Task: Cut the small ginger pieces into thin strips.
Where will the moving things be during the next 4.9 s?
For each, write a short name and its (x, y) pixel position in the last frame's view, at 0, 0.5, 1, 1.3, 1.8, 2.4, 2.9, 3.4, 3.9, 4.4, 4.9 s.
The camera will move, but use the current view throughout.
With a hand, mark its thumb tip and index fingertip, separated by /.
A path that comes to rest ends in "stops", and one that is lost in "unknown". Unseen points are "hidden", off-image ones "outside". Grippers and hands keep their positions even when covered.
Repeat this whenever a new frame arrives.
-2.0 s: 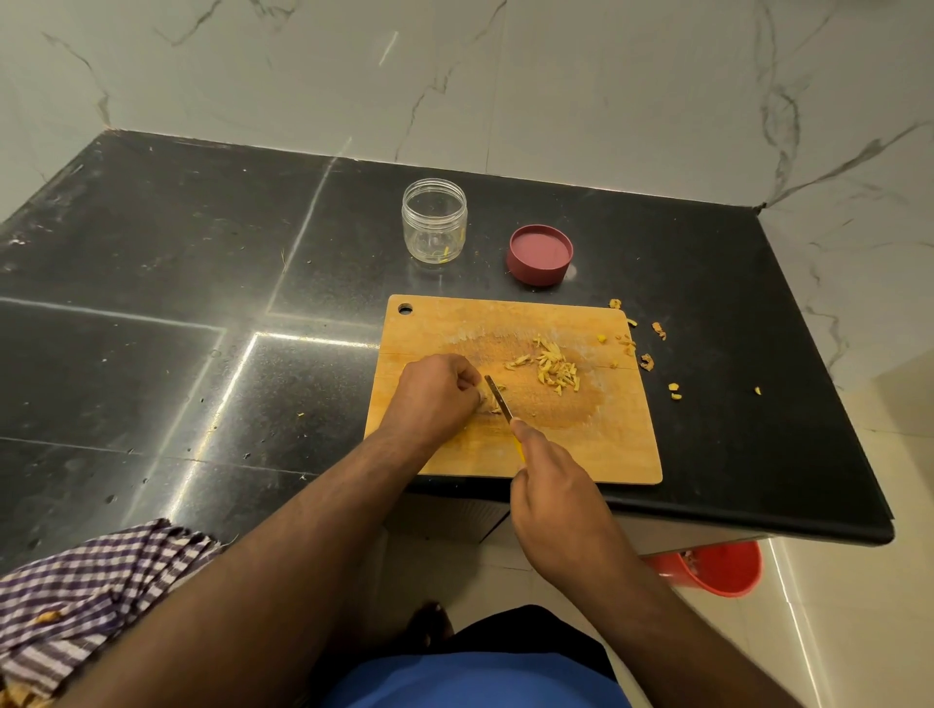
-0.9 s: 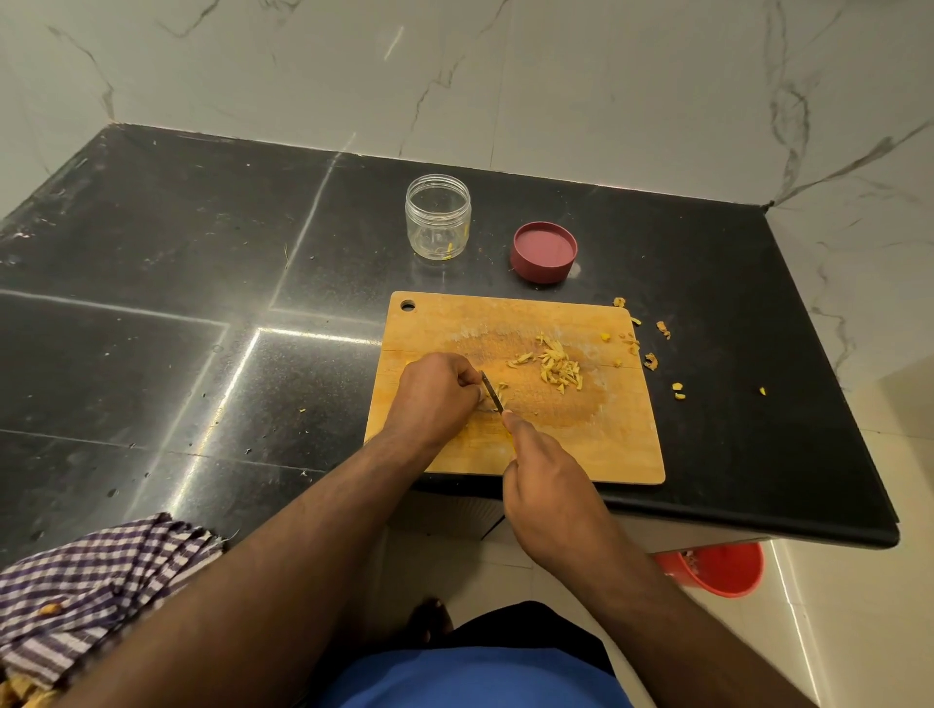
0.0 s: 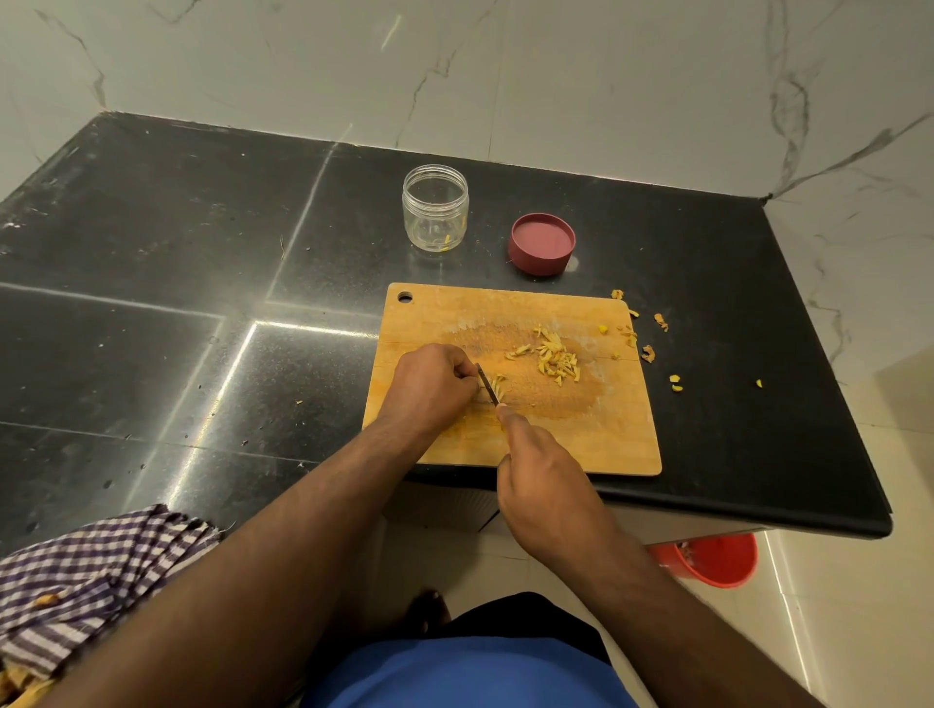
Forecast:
yellow-handled knife: (498, 404) (508, 414) (505, 421) (509, 413) (502, 420) (498, 407) (513, 430) (513, 423) (567, 420) (544, 425) (553, 429)
left hand: (466, 374)/(475, 373) (465, 375)/(474, 376) (468, 375)/(474, 378) (466, 376)/(474, 380) (466, 376)/(473, 380) (466, 376)/(471, 378) (468, 375)/(471, 375) (430, 369)/(431, 362) (426, 379)/(429, 369) (429, 412)/(433, 391) (432, 391)/(447, 384)
right hand: (505, 445)/(498, 392) (518, 456)/(511, 402) (518, 469)/(507, 415) (520, 455)/(511, 401) (513, 470)/(503, 415) (507, 445)/(498, 395) (530, 480)/(515, 427) (541, 467)/(528, 415) (581, 467)/(567, 420) (564, 469)/(549, 423) (570, 465)/(554, 419)

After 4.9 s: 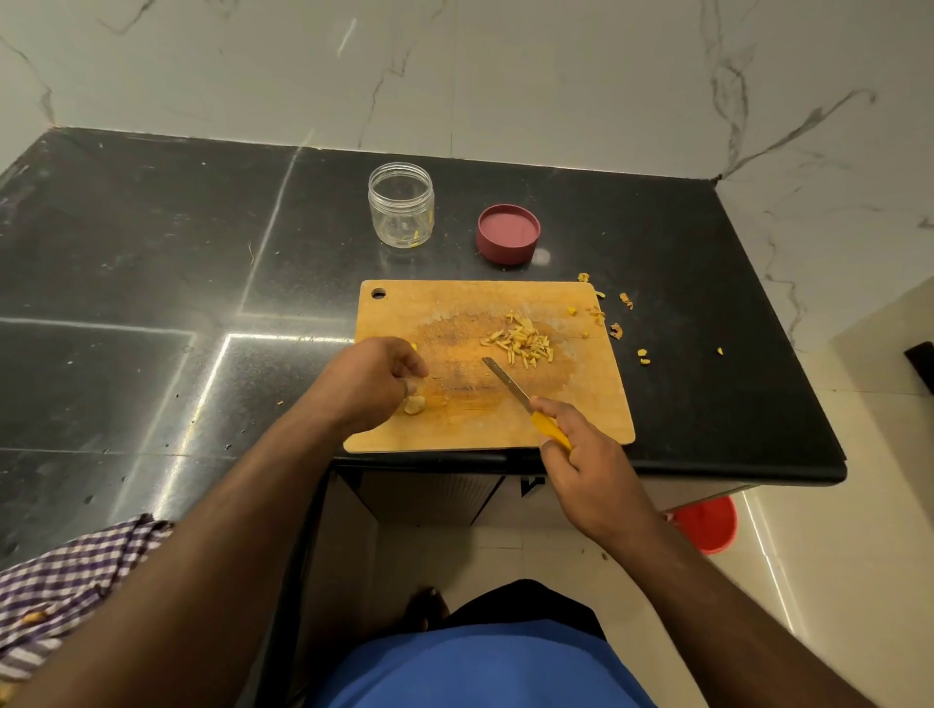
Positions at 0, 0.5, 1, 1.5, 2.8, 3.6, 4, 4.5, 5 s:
yellow-handled knife: (530, 406) (525, 412) (505, 401) (486, 391) (490, 401) (480, 390) (492, 413) (480, 391) (491, 404)
thin ginger slice: (412, 384) (453, 372) stops
left hand: (411, 380)/(425, 372) (446, 368)/(446, 343) (460, 370)/(452, 353) (452, 367)/(457, 363) (454, 369)/(451, 356) (450, 369)/(456, 366) stops
right hand: (548, 439)/(530, 397) (536, 441)/(524, 399) (516, 431)/(507, 383) (495, 430)/(488, 378) (502, 438)/(495, 385) (492, 429)/(481, 381) (504, 456)/(491, 403) (492, 429)/(480, 380) (504, 443)/(494, 391)

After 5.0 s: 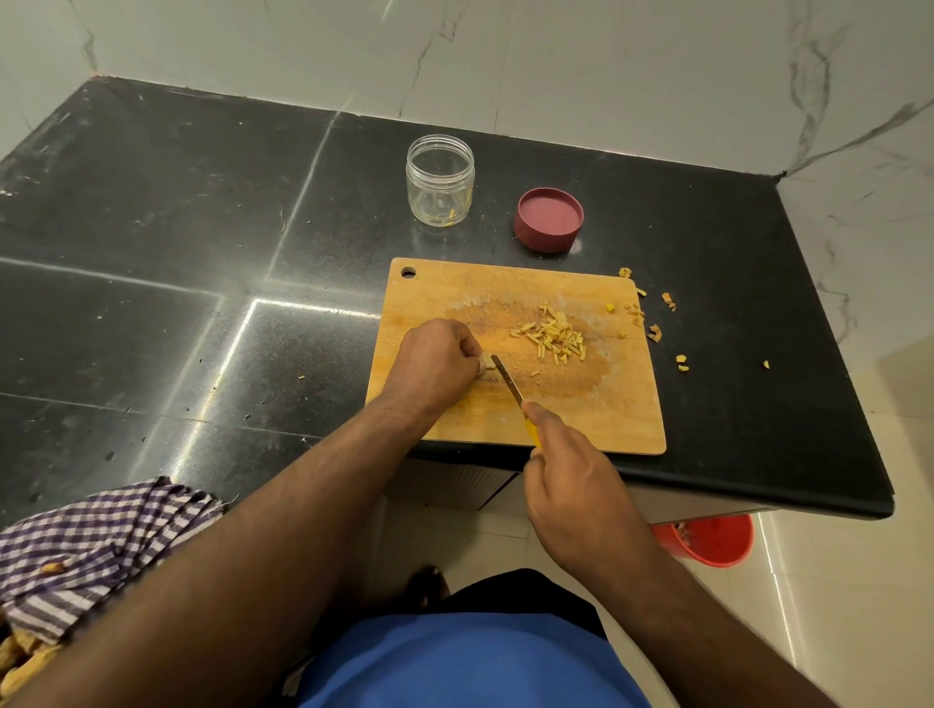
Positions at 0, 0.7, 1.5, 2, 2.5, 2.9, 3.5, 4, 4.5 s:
yellow-handled knife: (520, 401) (520, 407) (520, 411) (500, 391) (503, 392) (503, 403) (498, 409) (532, 392) (582, 393)
left hand: (480, 360)/(480, 355) (479, 360)/(479, 358) (477, 359)/(477, 358) (470, 357)/(474, 359) (466, 357)/(472, 360) (469, 356)/(472, 361) (430, 354)/(440, 348) (440, 376)/(440, 368) (448, 392)/(446, 379)
right hand: (530, 444)/(523, 388) (527, 452)/(520, 394) (531, 452)/(522, 395) (510, 436)/(505, 379) (513, 435)/(505, 379) (515, 454)/(506, 398) (518, 453)/(507, 399) (550, 439)/(539, 388) (591, 439)/(580, 391)

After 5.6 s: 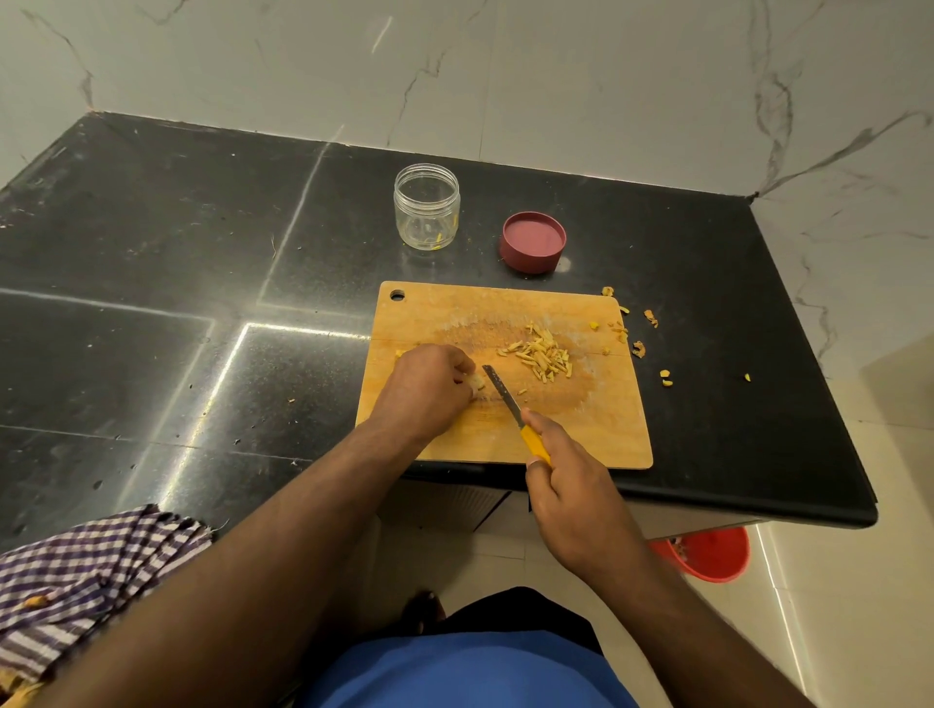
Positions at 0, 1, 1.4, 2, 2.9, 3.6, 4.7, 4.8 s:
yellow-handled knife: (518, 416) (519, 431) (501, 412) (509, 421) (503, 416) (526, 418) (503, 432) (515, 426)
left hand: (468, 381)/(468, 360) (474, 381)/(475, 381) (470, 379)/(474, 381) (469, 378)/(471, 371) (465, 378)/(468, 377) stops
right hand: (532, 453)/(521, 405) (530, 477)/(521, 418) (507, 453)/(504, 396) (518, 460)/(514, 403) (510, 460)/(505, 400) (535, 470)/(524, 418) (516, 487)/(505, 427) (526, 485)/(514, 425)

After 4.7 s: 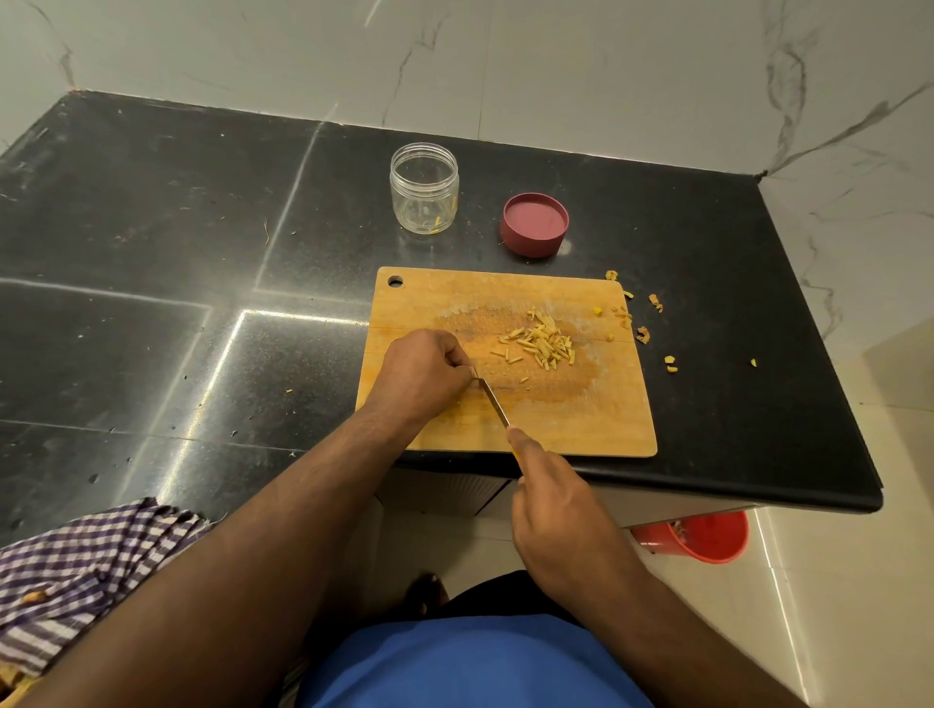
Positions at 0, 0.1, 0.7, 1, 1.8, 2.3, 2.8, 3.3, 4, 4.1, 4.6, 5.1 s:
yellow-handled knife: (505, 422) (518, 416) (502, 419) (504, 408) (499, 404) (506, 420) (488, 401) (518, 414) (509, 436) (532, 430) (545, 408) (558, 399)
left hand: (468, 368)/(470, 370) (467, 369)/(469, 370) (465, 368)/(469, 370) (465, 368)/(465, 368) (460, 366)/(464, 366) (461, 367)/(464, 368) (461, 366)/(460, 369) (441, 364)/(458, 355) (434, 375)/(440, 369) stops
right hand: (518, 478)/(508, 417) (529, 476)/(516, 415) (510, 470)/(502, 410) (512, 455)/(505, 396) (506, 448)/(500, 390) (516, 470)/(505, 410) (498, 447)/(492, 391) (530, 458)/(520, 401) (535, 476)/(514, 427) (551, 470)/(532, 421) (562, 452)/(544, 405) (574, 442)/(558, 394)

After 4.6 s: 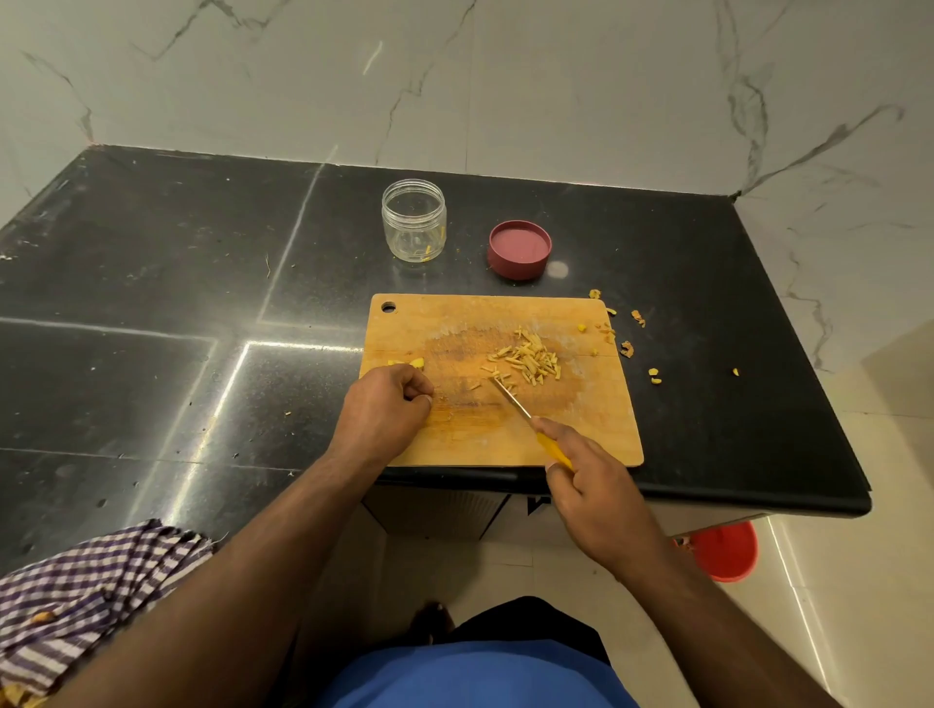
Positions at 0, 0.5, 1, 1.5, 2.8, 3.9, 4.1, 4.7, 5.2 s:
yellow-handled knife: (531, 420) (544, 412) (531, 407) (510, 412) (493, 414) (489, 410) (476, 406) (467, 403) (486, 410)
small ginger chunk: (414, 363) (414, 363) (414, 363) (410, 364) (447, 384) stops
left hand: (426, 392)/(432, 388) (426, 393)/(434, 391) (420, 381)/(424, 370) (396, 369)/(393, 344) (452, 384)/(445, 368) stops
right hand: (549, 463)/(530, 418) (561, 453)/(543, 407) (547, 450)/(531, 403) (526, 446)/(512, 402) (506, 443)/(494, 398) (502, 448)/(491, 396) (489, 442)/(479, 393) (479, 439)/(467, 390) (498, 452)/(488, 397)

